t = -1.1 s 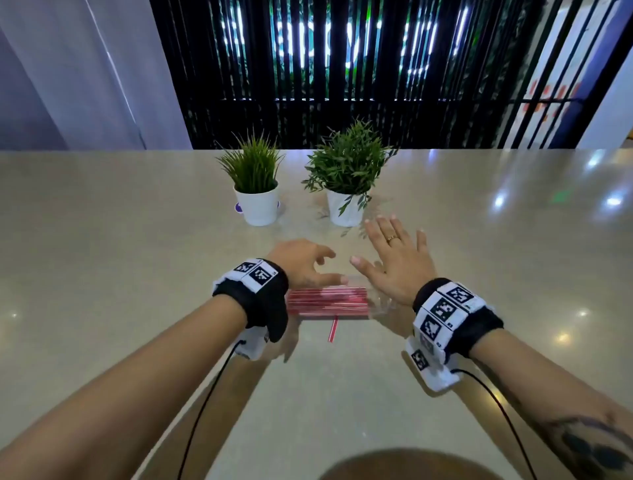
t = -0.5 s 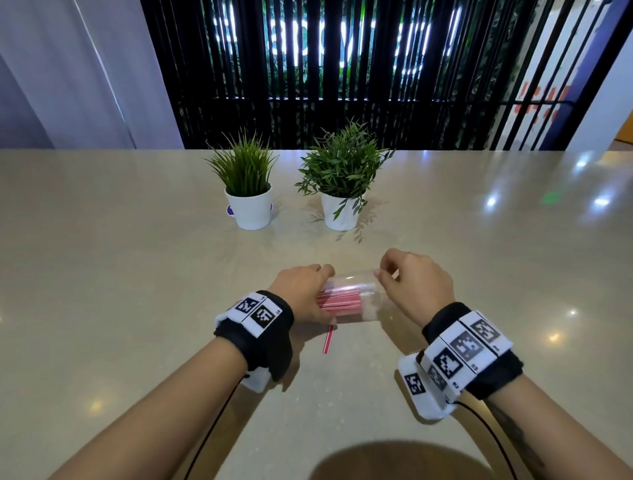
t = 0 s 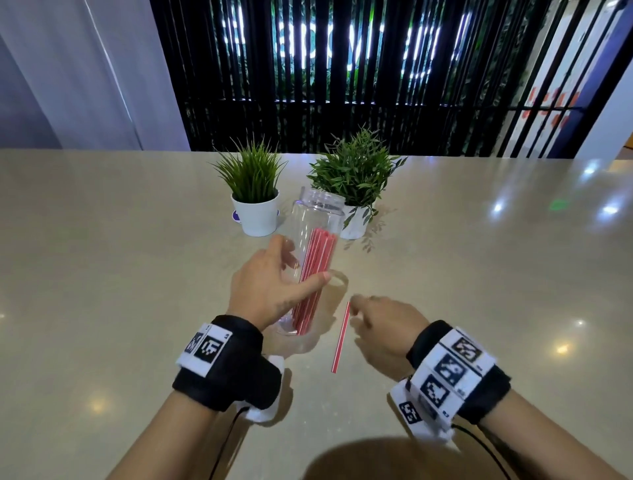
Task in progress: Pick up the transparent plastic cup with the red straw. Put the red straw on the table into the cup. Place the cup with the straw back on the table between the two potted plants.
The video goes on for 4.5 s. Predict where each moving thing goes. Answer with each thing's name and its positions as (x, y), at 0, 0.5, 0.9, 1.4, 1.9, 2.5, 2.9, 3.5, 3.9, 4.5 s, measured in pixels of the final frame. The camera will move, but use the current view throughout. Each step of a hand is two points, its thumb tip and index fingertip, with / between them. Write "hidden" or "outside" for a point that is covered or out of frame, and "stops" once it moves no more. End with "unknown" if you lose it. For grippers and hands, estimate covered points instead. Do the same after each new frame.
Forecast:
transparent plastic cup of red straws: (313, 261) (295, 256) (300, 271) (301, 269) (313, 276) (315, 273) (313, 267) (307, 264) (299, 227) (304, 213)
single red straw: (341, 336) (340, 340) (342, 347) (373, 203) (329, 171) hidden hidden hidden hidden hidden
left hand: (330, 276)/(299, 251) (320, 269)/(286, 247) (328, 281)/(297, 255) (328, 282)/(296, 259) (338, 295)/(306, 267) (343, 290)/(310, 264) (343, 282)/(309, 259) (313, 285)/(303, 238) (301, 244)/(296, 203) (293, 231)/(293, 194)
right hand: (360, 320)/(355, 315) (346, 335)/(332, 333) (353, 340)/(345, 336) (377, 191)/(375, 178) (330, 162)/(333, 102) (331, 185)/(321, 163) (324, 244)/(344, 194) (298, 263)/(320, 221) (297, 232)/(315, 208) (308, 223)/(321, 194)

